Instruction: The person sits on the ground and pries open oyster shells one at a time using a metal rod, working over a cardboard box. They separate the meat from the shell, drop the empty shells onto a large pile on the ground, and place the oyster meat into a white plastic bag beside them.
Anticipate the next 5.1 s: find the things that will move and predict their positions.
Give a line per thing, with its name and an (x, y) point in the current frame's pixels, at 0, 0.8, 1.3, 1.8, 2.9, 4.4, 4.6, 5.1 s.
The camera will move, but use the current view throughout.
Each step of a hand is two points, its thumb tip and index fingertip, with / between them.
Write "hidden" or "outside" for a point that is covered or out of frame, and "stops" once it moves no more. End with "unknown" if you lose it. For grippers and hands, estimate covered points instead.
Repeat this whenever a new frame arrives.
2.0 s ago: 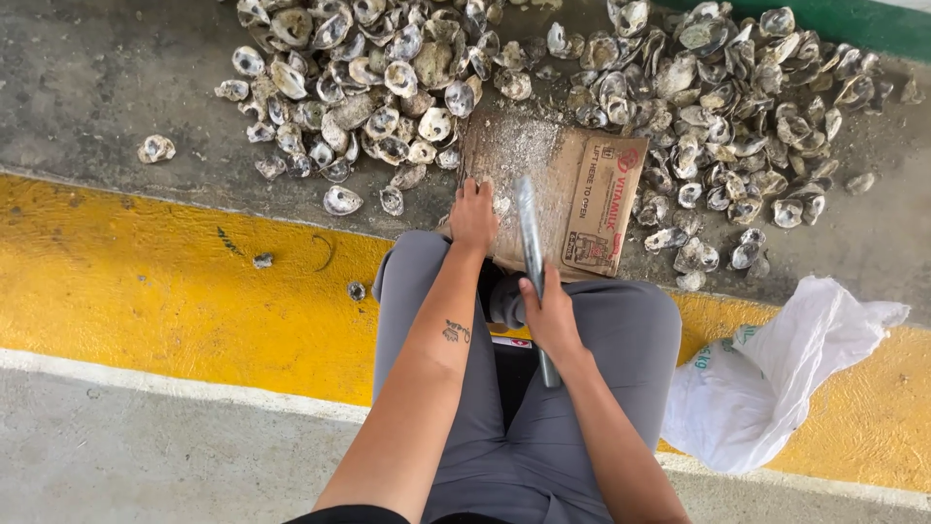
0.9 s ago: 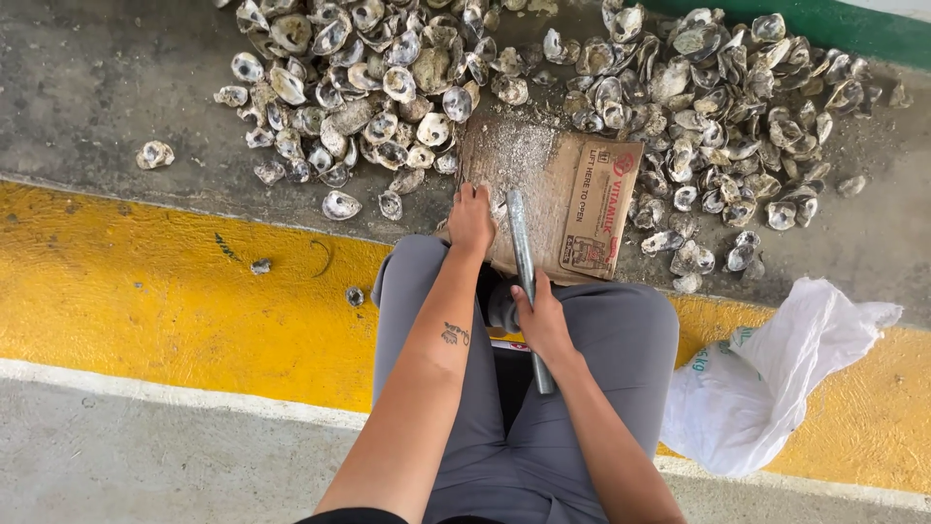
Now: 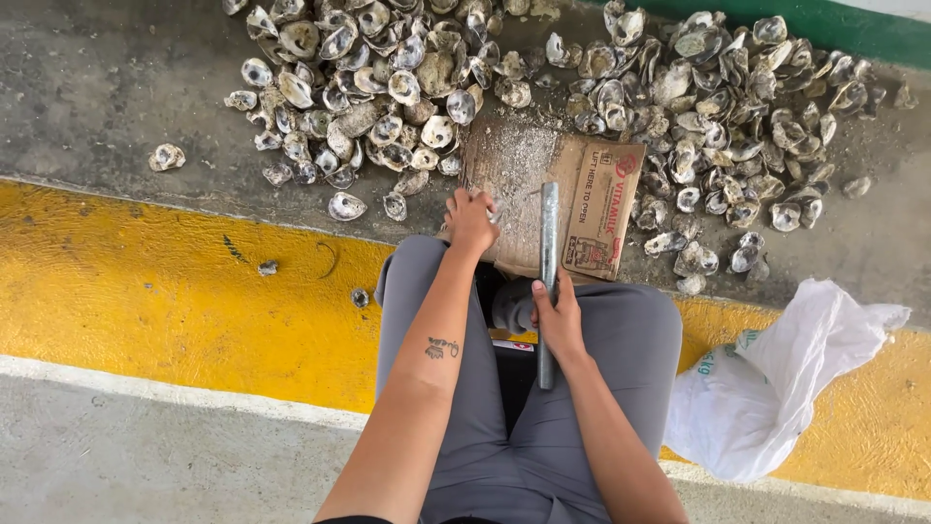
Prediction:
gray metal rod: (547, 285) (534, 287) (534, 276) (538, 272) (540, 267) (558, 285) (594, 293) (574, 288)
whitish oyster shell: (487, 211) (492, 207) (491, 207) (490, 205) (493, 205) (497, 210) (514, 193) (523, 196)
left hand: (489, 226)/(492, 208) (488, 208)/(472, 202) (489, 207)/(470, 202) (485, 211)/(470, 201) (487, 206)/(472, 199) (490, 207)/(479, 196) (509, 202)/(499, 196) (509, 228)/(514, 199)
right hand: (535, 281)/(549, 265) (519, 286)/(536, 266) (522, 281)/(535, 261) (528, 276)/(551, 256) (527, 270)/(549, 244) (546, 278)/(552, 262) (595, 274)/(593, 278) (578, 265)/(569, 269)

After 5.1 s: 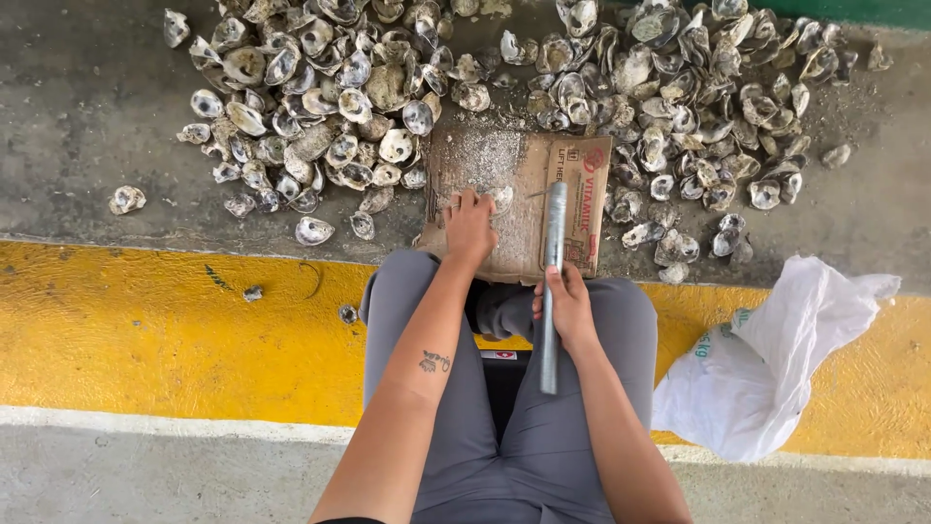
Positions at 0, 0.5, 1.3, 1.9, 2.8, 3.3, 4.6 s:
gray metal rod: (553, 288) (545, 274) (544, 267) (535, 282) (542, 271) (554, 261) (536, 290)
left hand: (487, 231)/(489, 202) (495, 219)/(483, 194) (495, 221)/(486, 197) (492, 220)/(486, 196) (493, 221)/(486, 196) (492, 219)/(483, 195) (482, 213)/(465, 202)
right hand: (554, 265)/(547, 268) (537, 265)/(540, 254) (533, 263)/(543, 252) (521, 269)/(532, 264) (528, 264)/(538, 256) (545, 258)/(548, 250) (527, 275)/(530, 268)

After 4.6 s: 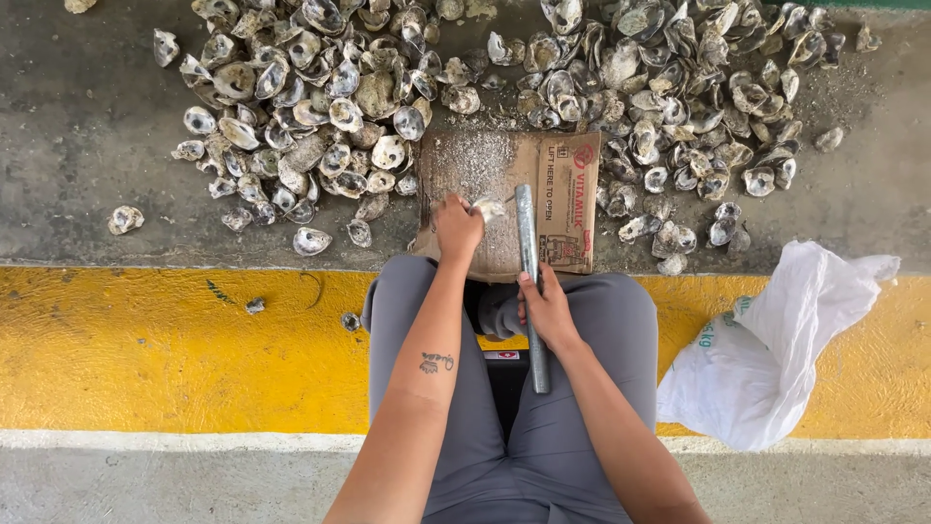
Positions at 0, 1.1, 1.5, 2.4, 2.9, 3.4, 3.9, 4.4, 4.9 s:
gray metal rod: (532, 288) (533, 274) (530, 278) (525, 290) (527, 277) (526, 291) (530, 290) (603, 285) (756, 200)
whitish oyster shell: (486, 211) (489, 207) (490, 213) (485, 214) (488, 211) (490, 212) (492, 216) (380, 87) (345, 70)
left hand: (476, 213)/(458, 203) (481, 206)/(470, 204) (482, 207)/(471, 205) (479, 214)/(470, 209) (481, 207)/(469, 205) (481, 206)/(469, 201) (482, 211)/(472, 205) (445, 138)/(417, 115) (504, 219)/(495, 193)
right hand: (522, 273)/(525, 266) (517, 271)/(534, 256) (515, 274)/(533, 258) (509, 277)/(528, 264) (511, 274)/(525, 260) (515, 270)/(531, 261) (512, 280)/(527, 267) (598, 265)/(588, 255) (724, 195)/(750, 185)

